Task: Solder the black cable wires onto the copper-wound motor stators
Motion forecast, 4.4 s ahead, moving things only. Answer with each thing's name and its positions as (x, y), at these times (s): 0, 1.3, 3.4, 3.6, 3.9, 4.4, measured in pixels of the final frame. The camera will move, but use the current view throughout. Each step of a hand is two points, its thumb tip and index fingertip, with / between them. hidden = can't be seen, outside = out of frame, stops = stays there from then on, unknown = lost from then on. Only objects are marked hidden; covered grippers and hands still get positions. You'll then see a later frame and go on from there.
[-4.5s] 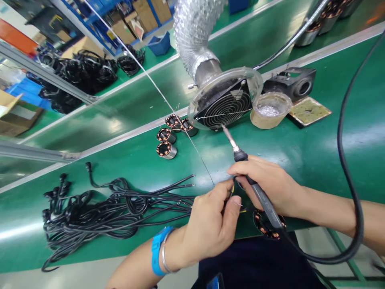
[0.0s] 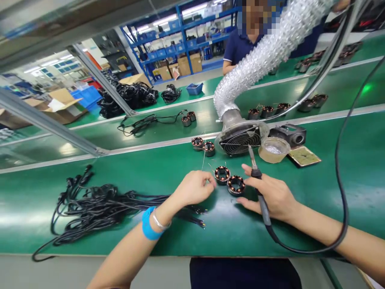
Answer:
soldering iron: (260, 193) (255, 204) hidden (271, 191) (270, 192) (255, 188)
copper-wound stator: (236, 185) (238, 205) hidden (251, 194) (252, 193) (248, 193)
black power cable: hidden hidden (118, 161) (193, 191) (201, 195) (177, 197)
left hand: (211, 185)/(216, 188) (233, 218)/(222, 214) (124, 169)/(128, 172) (190, 191)/(190, 197) (198, 192)/(201, 194) (230, 189)/(232, 203)
right hand: (240, 195)/(243, 183) (245, 208)/(238, 192) unknown

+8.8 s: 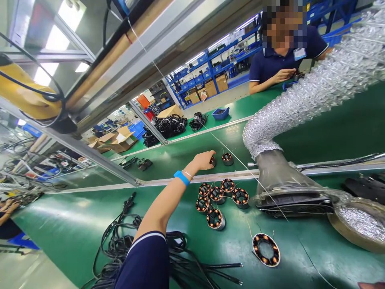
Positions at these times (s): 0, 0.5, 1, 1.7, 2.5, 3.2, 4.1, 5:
black power cable: hidden hidden outside outside outside (208, 288) outside outside
copper-wound stator: (227, 159) (217, 160) (196, 200) (198, 207) stops
copper-wound stator: (212, 162) (210, 163) (195, 190) (199, 193) stops
left hand: (214, 164)/(215, 154) (214, 165)/(212, 160) (197, 196)/(198, 189) outside outside outside outside outside

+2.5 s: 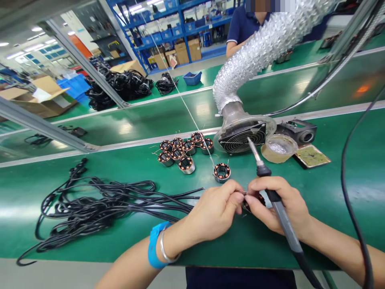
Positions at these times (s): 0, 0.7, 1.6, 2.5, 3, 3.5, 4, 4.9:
soldering iron: (274, 197) (266, 196) (266, 195) (302, 196) (302, 193) (298, 205) (301, 207) (269, 203)
left hand: (244, 196)/(242, 203) (235, 191)/(230, 194) (242, 197)/(232, 197) (236, 191)/(232, 195) (235, 191)/(232, 196) (237, 190)/(233, 197) (236, 190)/(233, 196) (245, 193)/(235, 201)
right hand: (249, 195)/(250, 191) (243, 193)/(246, 183) (244, 189)/(237, 185) (284, 192)/(272, 177) (279, 187)/(272, 185) (276, 200)/(267, 195) (283, 205)/(271, 195) (247, 191)/(238, 189)

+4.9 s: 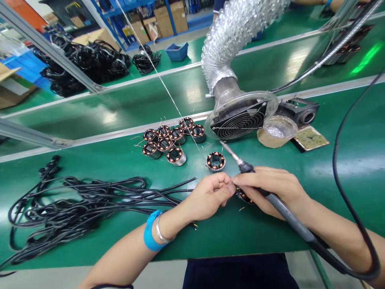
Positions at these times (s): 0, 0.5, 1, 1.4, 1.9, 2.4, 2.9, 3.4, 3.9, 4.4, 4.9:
soldering iron: (269, 196) (275, 196) (273, 196) (270, 195) (319, 205) (317, 207) (323, 236) (327, 230) (319, 202) (272, 211) (277, 212)
left hand: (242, 186)/(231, 193) (237, 189)/(234, 194) (239, 190)/(230, 193) (232, 187)/(228, 192) (230, 188)/(229, 194) (231, 190)/(230, 195) (231, 190)/(229, 196) (231, 189)/(229, 194) (234, 189)/(230, 196) (235, 188)/(229, 202) (242, 190)/(232, 201)
right hand: (244, 182)/(235, 183) (247, 185)/(241, 186) (246, 190)/(242, 186) (245, 184)/(240, 179) (292, 195)/(277, 188) (288, 200)/(275, 197) (291, 218)/(274, 213) (296, 213)/(280, 206) (283, 189)/(295, 173) (244, 192)/(238, 194) (248, 194)/(243, 197)

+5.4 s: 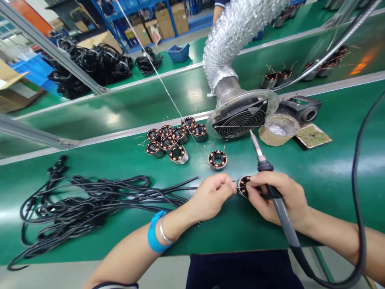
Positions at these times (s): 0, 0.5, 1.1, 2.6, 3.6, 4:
soldering iron: (275, 197) (302, 205) (322, 214) (329, 244) (320, 187) (269, 191)
left hand: (241, 182)/(230, 193) (239, 183)/(229, 194) (237, 185)/(230, 195) (238, 186)/(231, 196) (239, 186)/(235, 192) (242, 191)/(229, 192)
right hand: (251, 186)/(248, 184) (271, 188)/(261, 175) (297, 207)/(285, 200) (301, 225)/(287, 219) (284, 168)/(282, 160) (248, 184)/(244, 184)

